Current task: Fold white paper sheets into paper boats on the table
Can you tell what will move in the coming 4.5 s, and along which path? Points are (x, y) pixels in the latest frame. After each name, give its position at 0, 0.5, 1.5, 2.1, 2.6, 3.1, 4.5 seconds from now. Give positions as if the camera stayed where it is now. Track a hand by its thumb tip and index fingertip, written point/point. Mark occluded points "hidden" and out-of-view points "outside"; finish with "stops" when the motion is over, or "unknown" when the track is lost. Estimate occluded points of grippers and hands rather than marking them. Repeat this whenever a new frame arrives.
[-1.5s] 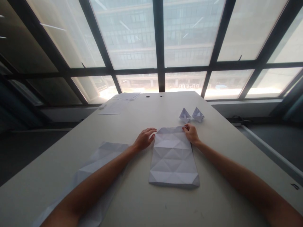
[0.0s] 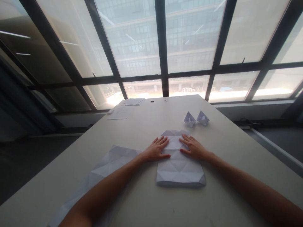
creased white paper sheet: (179, 158) (178, 157) (176, 148) (176, 148) (176, 146) (177, 150) (175, 150)
left hand: (170, 157)/(170, 140) (169, 154)/(170, 143) (166, 143)/(167, 144) (162, 139)/(161, 133) (161, 138)/(164, 134) (171, 157)/(175, 145) unknown
right hand: (181, 150)/(179, 139) (181, 154)/(179, 140) (186, 141)/(182, 142) (188, 135)/(189, 136) (190, 138)/(189, 134) (188, 140)/(189, 130) (177, 156)/(172, 144)

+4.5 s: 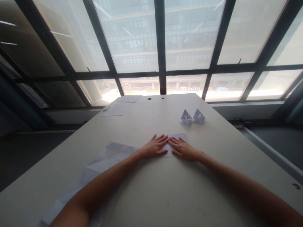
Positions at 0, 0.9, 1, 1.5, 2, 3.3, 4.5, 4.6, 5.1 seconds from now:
right hand: (172, 152)/(167, 141) (177, 143)/(178, 135) (177, 144)/(176, 136) (173, 148)/(172, 137) (176, 144)/(177, 135) (175, 146)/(173, 137) (173, 151)/(169, 140) (173, 150)/(169, 139) (178, 143)/(178, 135)

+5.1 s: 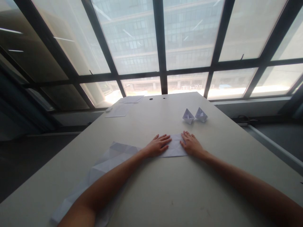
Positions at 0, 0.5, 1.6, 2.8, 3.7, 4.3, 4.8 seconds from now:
right hand: (181, 142)/(181, 134) (176, 152)/(172, 139) (178, 145)/(177, 135) (180, 143)/(179, 135) (183, 140)/(183, 134) (185, 138)/(185, 134) (177, 146)/(178, 136)

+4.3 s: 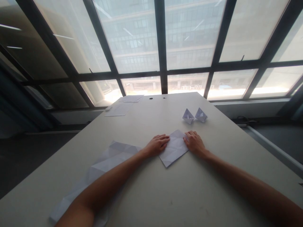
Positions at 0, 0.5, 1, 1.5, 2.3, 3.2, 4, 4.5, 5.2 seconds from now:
creased white paper sheet: (174, 148) (171, 144) (171, 143) (171, 143) (170, 143) (173, 142) (173, 146) (173, 146) (175, 149)
left hand: (166, 145)/(171, 140) (165, 142)/(166, 136) (165, 142)/(166, 136) (166, 143)/(167, 135) (163, 140)/(162, 131) (162, 138)/(165, 138) (166, 144)/(171, 141) (166, 143)/(170, 139) (167, 150)/(175, 144)
right hand: (184, 138)/(184, 134) (177, 146)/(177, 136) (181, 143)/(178, 135) (177, 146)/(177, 135) (179, 145)/(176, 138) (181, 141)/(182, 128) (183, 146)/(174, 142) (184, 145)/(174, 143) (179, 146)/(177, 149)

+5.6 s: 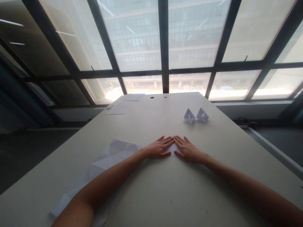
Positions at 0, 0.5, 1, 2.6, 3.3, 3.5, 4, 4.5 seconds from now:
creased white paper sheet: (173, 149) (174, 146) (175, 145) (172, 146) (177, 139) (176, 139) (174, 140) (172, 144)
left hand: (171, 154)/(177, 140) (168, 151)/(171, 137) (167, 148)/(173, 139) (168, 142)/(171, 135) (170, 147)/(173, 139) (168, 142)/(171, 140) (167, 142)/(169, 137) (170, 148)/(172, 142)
right hand: (174, 152)/(172, 139) (179, 147)/(177, 135) (180, 142)/(177, 133) (180, 143)/(178, 144) (186, 136)/(181, 133) (188, 135)/(185, 133) (187, 141)/(180, 135) (177, 149)/(172, 143)

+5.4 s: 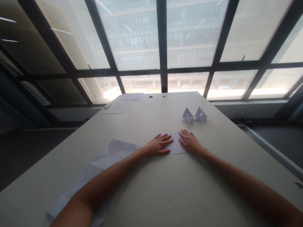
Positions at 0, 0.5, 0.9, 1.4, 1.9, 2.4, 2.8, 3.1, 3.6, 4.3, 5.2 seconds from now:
creased white paper sheet: (175, 143) (175, 143) (174, 145) (171, 146) (172, 145) (171, 147) (171, 146) (171, 146) (170, 148) (172, 147) (168, 148)
right hand: (180, 140)/(179, 132) (182, 138)/(181, 130) (180, 139)/(176, 130) (175, 148)/(170, 146) (175, 150)/(171, 137) (174, 155)/(169, 141) (173, 149)/(172, 136) (174, 149)/(172, 137) (174, 153)/(168, 142) (177, 142)/(172, 139) (173, 152)/(167, 144)

